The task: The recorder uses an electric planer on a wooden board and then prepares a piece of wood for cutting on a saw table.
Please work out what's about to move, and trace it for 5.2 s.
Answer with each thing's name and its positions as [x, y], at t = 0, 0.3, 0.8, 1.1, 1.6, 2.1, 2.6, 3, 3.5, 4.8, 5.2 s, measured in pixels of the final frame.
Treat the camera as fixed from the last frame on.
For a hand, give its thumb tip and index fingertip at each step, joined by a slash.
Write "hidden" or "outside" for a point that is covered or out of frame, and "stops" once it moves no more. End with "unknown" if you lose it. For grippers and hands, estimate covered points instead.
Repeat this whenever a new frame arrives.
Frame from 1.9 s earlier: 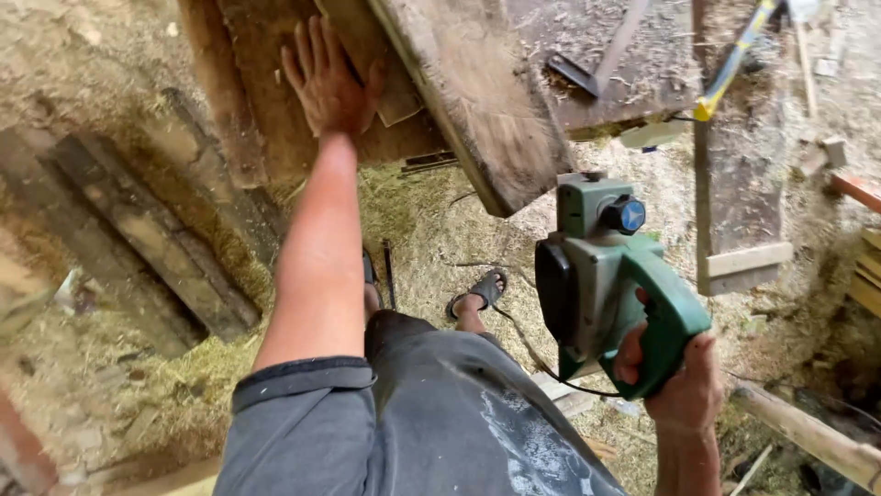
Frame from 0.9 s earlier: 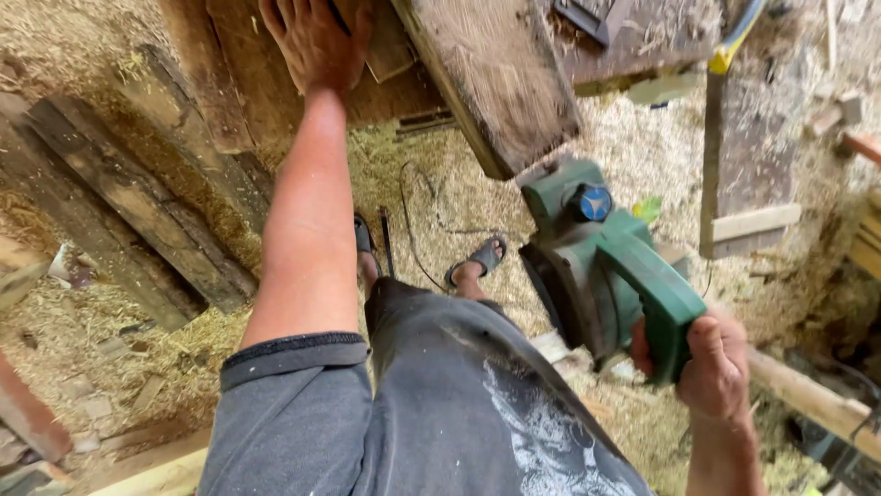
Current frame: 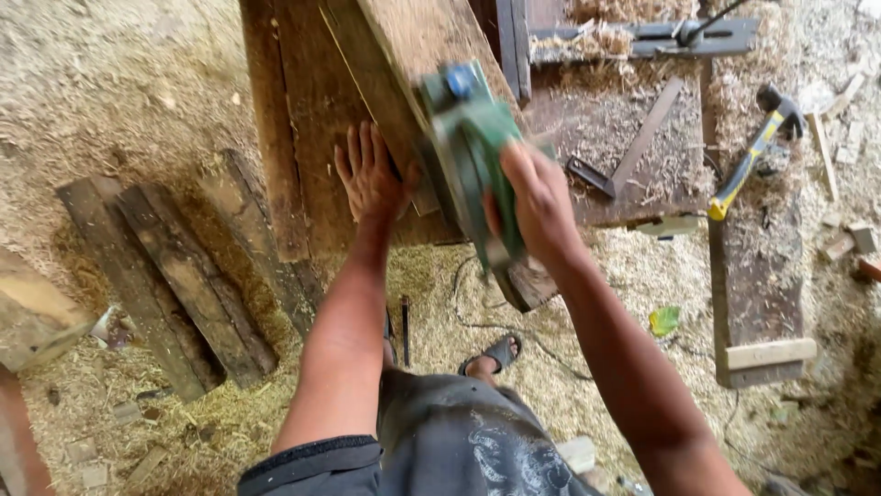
green electric hand planer: [475, 163] [472, 140] [561, 355] [450, 118] [514, 248] [511, 260] outside [540, 282] [549, 293] [517, 134] [505, 99]
left hand: [415, 166]/[369, 126] [413, 159]/[371, 119] [414, 154]/[368, 118] [412, 160]/[370, 119] [416, 154]/[371, 118] [414, 151]/[370, 117] [407, 147]/[366, 111] [413, 149]/[369, 114] [412, 156]/[368, 123] [411, 148]/[367, 114] [416, 147]/[374, 112]
right hand: [514, 156]/[490, 176] [499, 132]/[482, 140] [614, 408]/[577, 379] [480, 99]/[461, 128] [555, 257]/[532, 277] [551, 281]/[523, 279] outside [587, 309]/[557, 311] [601, 327]/[570, 334] [570, 120]/[549, 153] [549, 89]/[531, 113]

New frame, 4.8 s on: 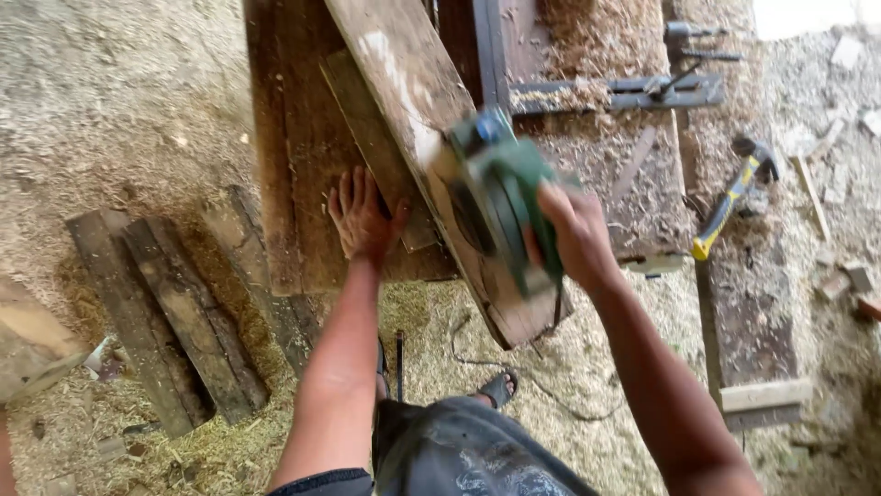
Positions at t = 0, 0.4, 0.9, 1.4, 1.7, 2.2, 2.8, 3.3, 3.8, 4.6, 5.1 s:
green electric hand planer: [504, 200] [491, 169] [581, 346] [437, 73] [495, 198] [573, 322] [435, 88] [569, 380] [465, 162] [559, 370] [423, 147]
left hand: [408, 199]/[367, 166] [413, 197]/[375, 164] [409, 195]/[370, 165] [408, 201]/[370, 168] [410, 198]/[374, 166] [413, 191]/[375, 163] [411, 200]/[373, 166] [415, 192]/[378, 164] [415, 195]/[377, 166] [417, 180]/[381, 152] [411, 183]/[377, 156]
right hand: [553, 191]/[535, 217] [532, 163]/[517, 180] [634, 386]/[607, 379] [465, 35]/[457, 67] [536, 195]/[520, 215] [631, 360]/[602, 354] [465, 54]/[453, 80] [619, 429]/[595, 430] [494, 142]/[480, 162] [610, 423]/[581, 413] [442, 132]/[438, 159]

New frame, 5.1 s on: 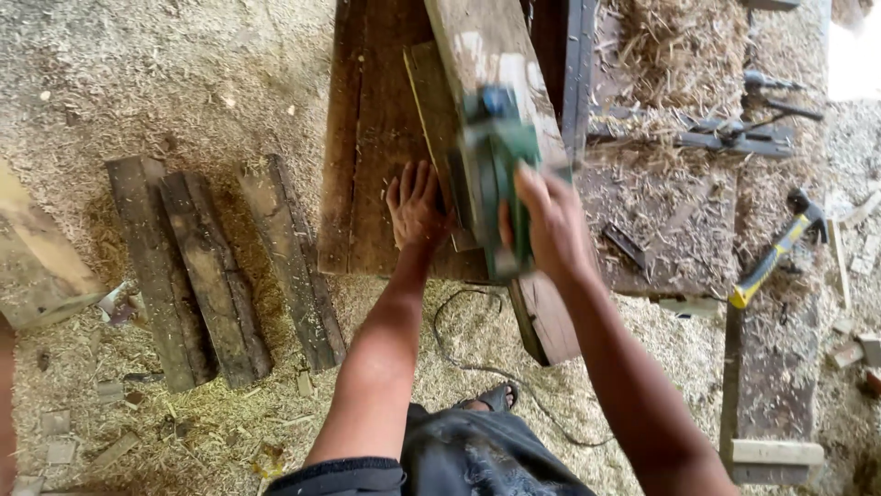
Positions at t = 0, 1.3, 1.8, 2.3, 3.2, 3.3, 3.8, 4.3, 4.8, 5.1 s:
green electric hand planer: [498, 179] [532, 269] [448, 13] [561, 332] [553, 229] [531, 176] outside [591, 310] [612, 328] [568, 170]
right hand: [524, 170]/[510, 192] [567, 290]/[546, 297] outside [606, 366]/[585, 374] [593, 236]/[565, 239] [573, 165]/[546, 179] outside [634, 336]/[608, 338] [667, 368]/[638, 375] [616, 157]/[587, 165]

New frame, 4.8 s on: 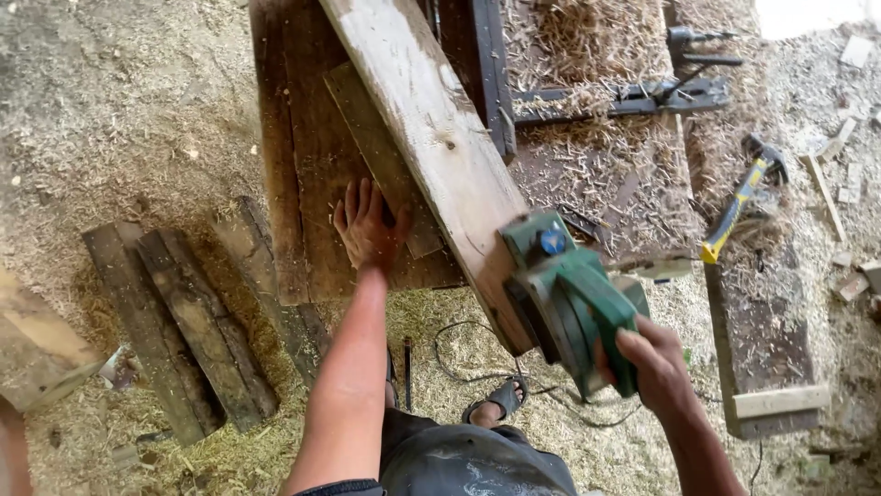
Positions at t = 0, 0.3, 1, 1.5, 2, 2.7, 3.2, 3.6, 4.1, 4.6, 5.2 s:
green electric hand planer: [571, 303] [499, 158] outside [433, 70] [572, 354] [369, 59] outside [418, 136] [522, 303] [368, 90] outside
right hand: [625, 333]/[604, 344] [538, 139]/[518, 150] outside [465, 18]/[453, 47] [634, 397]/[599, 368] [382, 14]/[382, 46] outside [442, 104]/[442, 133] [564, 322]/[542, 309] [382, 51]/[378, 72] outside

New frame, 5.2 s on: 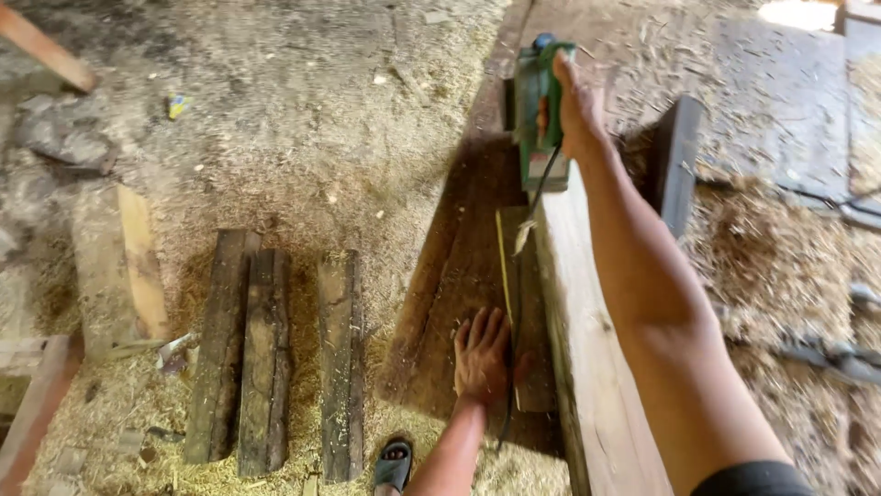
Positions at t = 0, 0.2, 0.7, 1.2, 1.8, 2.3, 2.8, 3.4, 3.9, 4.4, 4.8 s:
green electric hand planer: [541, 110] [565, 209] outside [632, 390] [522, 76] [610, 301] outside [563, 137] [554, 126] outside outside
left hand: [529, 351]/[506, 313] [530, 348]/[506, 310] [539, 356]/[512, 318] [535, 348]/[510, 314] [526, 338]/[502, 303] [531, 340]/[507, 304] [530, 339]/[506, 303] [526, 340]/[504, 302] [523, 338]/[499, 300] [550, 336]/[524, 297] [549, 336]/[524, 301]
right hand: [553, 59]/[541, 83] [592, 177]/[581, 201] outside [684, 411]/[653, 413] [545, 23]/[536, 53] [657, 285]/[635, 304] outside [595, 87]/[583, 115] [583, 97]/[577, 110] outside outside

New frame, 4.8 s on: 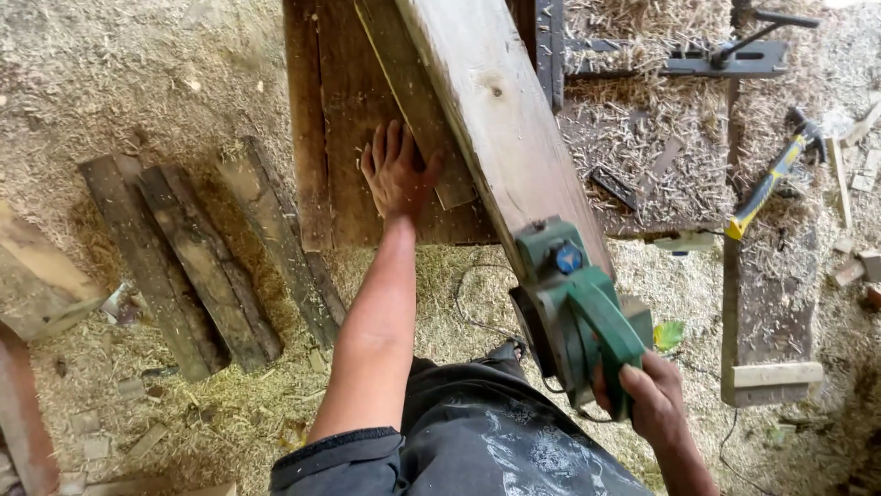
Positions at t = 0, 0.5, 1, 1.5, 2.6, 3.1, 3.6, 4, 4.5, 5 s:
green electric hand planer: [578, 320] [466, 99] outside outside [527, 179] outside outside [536, 185] [584, 301] [507, 64]
left hand: [441, 150]/[407, 123] [431, 140]/[402, 113] [417, 141]/[387, 113] [413, 138]/[381, 111] [430, 149]/[399, 124] [420, 144]/[391, 118] [412, 136]/[383, 110] [424, 138]/[392, 110] [416, 147]/[382, 118] [418, 140]/[389, 119]
right hand: [630, 367]/[597, 358] [502, 79]/[492, 113] outside outside [570, 189]/[558, 215] outside outside [580, 172]/[561, 197] [637, 336]/[615, 348] [543, 42]/[531, 83]

